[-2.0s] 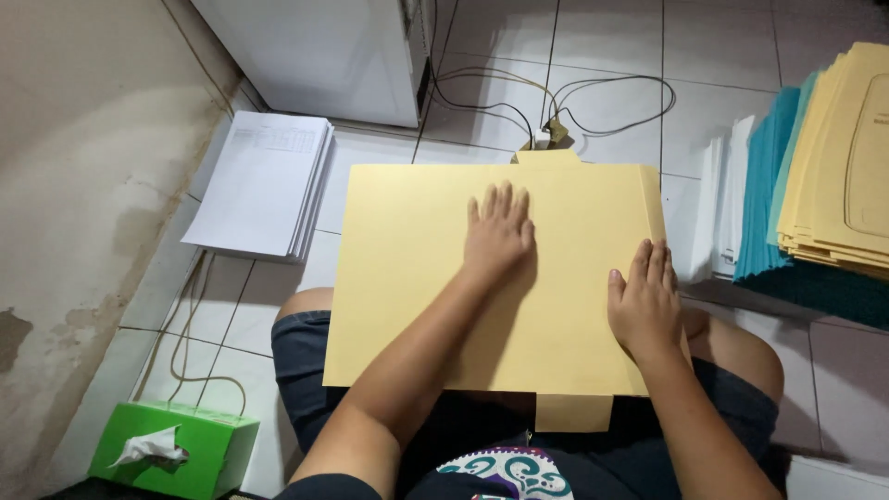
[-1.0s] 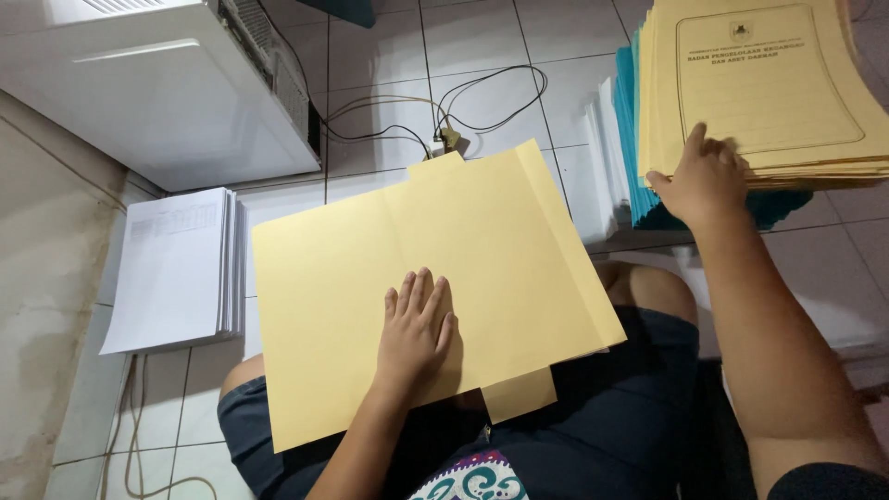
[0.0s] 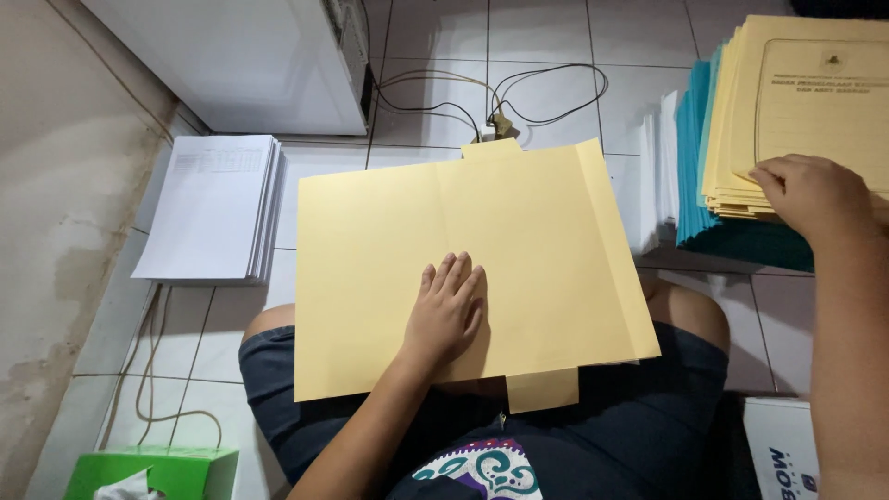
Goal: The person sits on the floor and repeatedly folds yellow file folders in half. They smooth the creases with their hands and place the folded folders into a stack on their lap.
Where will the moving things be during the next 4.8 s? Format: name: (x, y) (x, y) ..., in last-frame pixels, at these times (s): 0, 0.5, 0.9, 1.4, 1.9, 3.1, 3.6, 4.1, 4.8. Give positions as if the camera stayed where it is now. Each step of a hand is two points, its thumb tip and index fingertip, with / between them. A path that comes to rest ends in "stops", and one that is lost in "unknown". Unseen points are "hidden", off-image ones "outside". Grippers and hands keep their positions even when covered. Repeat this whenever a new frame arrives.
yellow file folder: (465, 271) (429, 272) (382, 277) (372, 275) (372, 275) (372, 275) (372, 275) (372, 275) hidden
yellow file folder: (820, 108) (588, 204) (515, 242) (531, 252) (532, 253) (532, 259) (536, 241) (498, 261) (482, 264)
left hand: (480, 302)/(480, 269) (465, 288)/(463, 261) (475, 303)/(471, 268) (482, 314)/(480, 274) (477, 330)/(456, 262) (474, 339)/(458, 266) (476, 331)/(461, 265) (448, 301)/(455, 273) (474, 213)/(467, 187)
right hand: (761, 173)/(763, 171) (548, 292)/(548, 287) (552, 296)/(577, 270) (599, 290)/(608, 290) (610, 283)/(611, 271) (613, 289)/(619, 249) (564, 286)/(537, 276) (478, 306)/(470, 269) (456, 316)/(457, 289)

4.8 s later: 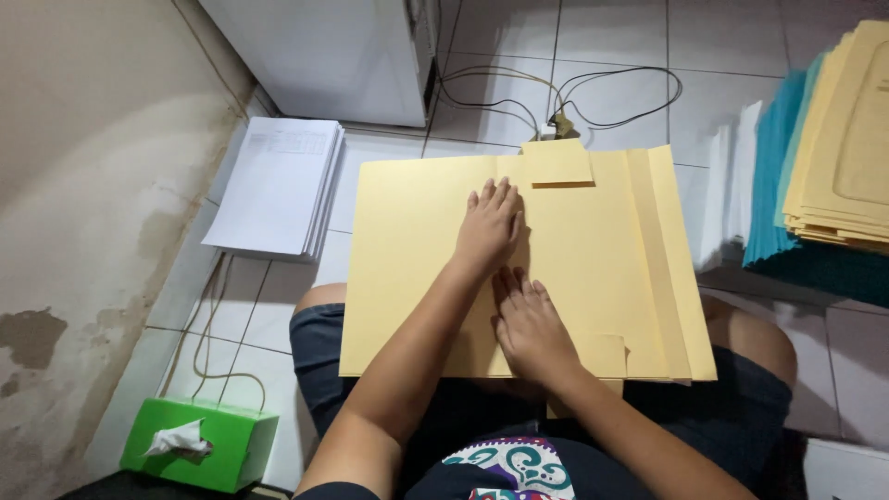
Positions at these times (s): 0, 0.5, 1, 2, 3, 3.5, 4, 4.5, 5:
yellow file folder: (525, 267) (521, 266) (509, 272) (509, 271) (516, 269) (518, 267) (520, 268) (518, 270) (507, 271)
left hand: (522, 215)/(517, 188) (525, 223)/(514, 190) (529, 225)/(521, 192) (536, 224)/(515, 189) (536, 229)/(516, 193) (532, 227)/(515, 193) (525, 224)/(513, 195) stops
right hand: (494, 317)/(497, 289) (588, 272)/(621, 244) (630, 208)/(644, 180) (622, 186)/(631, 161) (556, 387)/(534, 328) (534, 211)/(561, 187) (533, 168)/(549, 168) (554, 162)/(563, 144) (635, 296)/(657, 261)

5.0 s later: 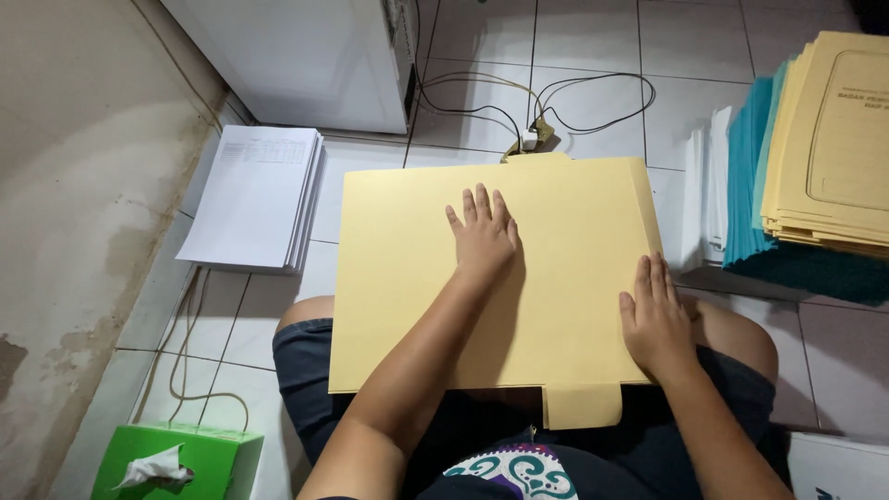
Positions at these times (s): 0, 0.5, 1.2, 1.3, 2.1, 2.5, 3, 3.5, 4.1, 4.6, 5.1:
yellow file folder: (497, 275) (510, 276) (508, 273) (513, 273) (512, 271) (504, 268) (505, 276) (501, 270) (504, 268) (402, 262) (402, 262)
yellow file folder: (845, 132) (845, 132) (845, 132) (845, 132) (845, 132) (845, 132) (845, 132) outside (886, 118) (561, 258) (560, 259)
left hand: (512, 223)/(497, 195) (508, 192)/(492, 166) (507, 189)/(491, 163) (505, 190)/(488, 164) (385, 226)/(349, 205) (381, 246)/(338, 215) (544, 262)/(535, 228) (541, 263)/(534, 228) (525, 254)/(525, 234) (507, 239)/(511, 218) (517, 252)/(523, 236)
right hand: (624, 296)/(644, 261) (674, 291)/(666, 288) (690, 289)/(684, 304) (691, 286)/(686, 304) (649, 276)/(675, 249) (648, 280)/(672, 260) (687, 261)/(696, 247) (762, 195)/(805, 183) (846, 151)/(840, 160) (533, 324)/(537, 314) (629, 300)/(646, 277)

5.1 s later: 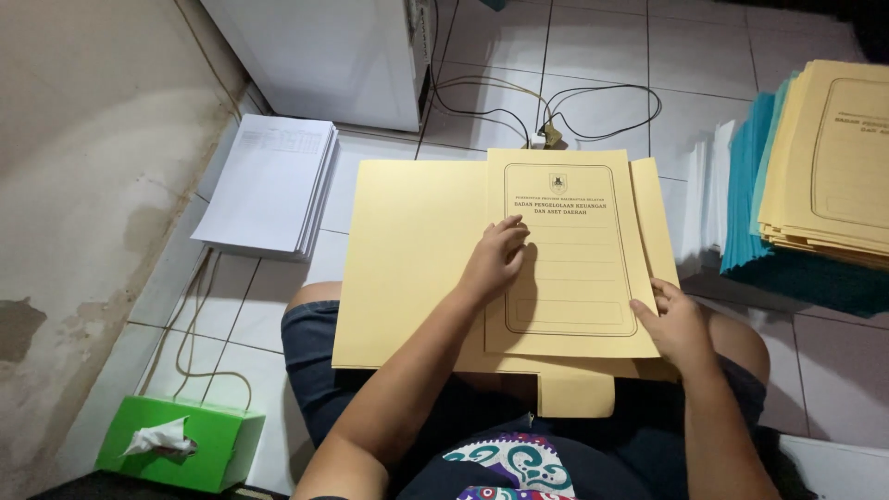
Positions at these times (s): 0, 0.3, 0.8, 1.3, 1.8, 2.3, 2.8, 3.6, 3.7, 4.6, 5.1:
yellow file folder: (569, 253) (594, 266) (589, 269) (590, 268) (583, 265) (533, 234) (506, 269) (509, 257) (511, 254) (525, 290) (532, 276)
left hand: (525, 250)/(531, 235) (499, 251)/(496, 222) (507, 274)/(507, 228) (510, 286)/(504, 227) (511, 288)/(504, 228) (503, 251)/(502, 226) (342, 400)/(390, 254) (488, 236)/(485, 203) (489, 235)/(486, 202) (504, 235)/(498, 206) (504, 235)/(498, 207)
right hand: (632, 303)/(649, 281) (672, 311)/(676, 283) (664, 316)/(667, 292) (664, 314)/(672, 288) (692, 275)/(654, 276) (567, 260)/(557, 249) (495, 294)/(495, 262) (500, 256)/(500, 221) (494, 224)/(495, 193) (567, 343)/(580, 354) (525, 377)/(530, 329)

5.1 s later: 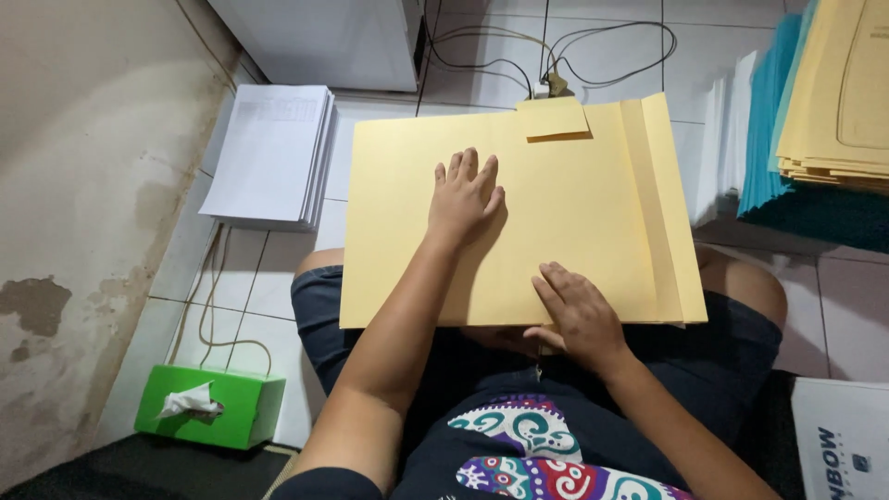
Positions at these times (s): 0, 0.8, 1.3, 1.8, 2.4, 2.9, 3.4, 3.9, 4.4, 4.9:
yellow file folder: (514, 219) (516, 222) (495, 229) (498, 230) (497, 222) (499, 218) (497, 220) (500, 224) (513, 219) (516, 224)
left hand: (500, 191)/(494, 163) (500, 194)/(494, 165) (500, 195)/(495, 166) (506, 188)/(488, 159) (525, 187)/(520, 155) (531, 185)/(524, 151) (527, 183)/(518, 150) (525, 184)/(513, 152) (516, 186)/(503, 154) (512, 186)/(499, 154)
right hand: (527, 333)/(529, 285) (553, 287)/(578, 245) (625, 227)/(650, 199) (641, 230)/(653, 201) (637, 207)/(649, 173) (647, 201)/(653, 167) (630, 206)/(637, 176) (601, 141)/(624, 115) (516, 139)/(525, 115) (519, 121)/(540, 123)

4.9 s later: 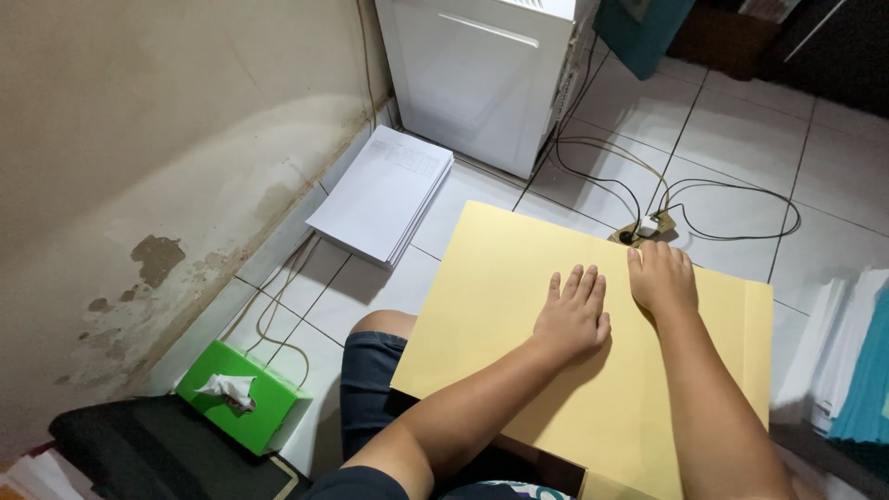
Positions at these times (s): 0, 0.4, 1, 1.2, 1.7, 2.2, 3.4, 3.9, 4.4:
yellow file folder: (590, 347) (590, 351) (560, 345) (567, 344) (575, 346) (562, 342) (548, 351) (564, 351) (573, 359)
left hand: (605, 318)/(601, 281) (603, 312)/(597, 276) (577, 305)/(571, 269) (579, 306)/(571, 270) (582, 305)/(576, 271) (578, 303)/(573, 266) (554, 303)/(538, 263) (507, 273)/(490, 248) (466, 276)/(426, 257)
right hand: (627, 251)/(645, 258) (670, 284)/(698, 270) (701, 338)/(707, 365) (708, 347)/(752, 343) (598, 247)/(611, 231) (724, 311)/(713, 329) (686, 324)/(696, 332) (698, 327)/(707, 340) (710, 353)/(735, 371)

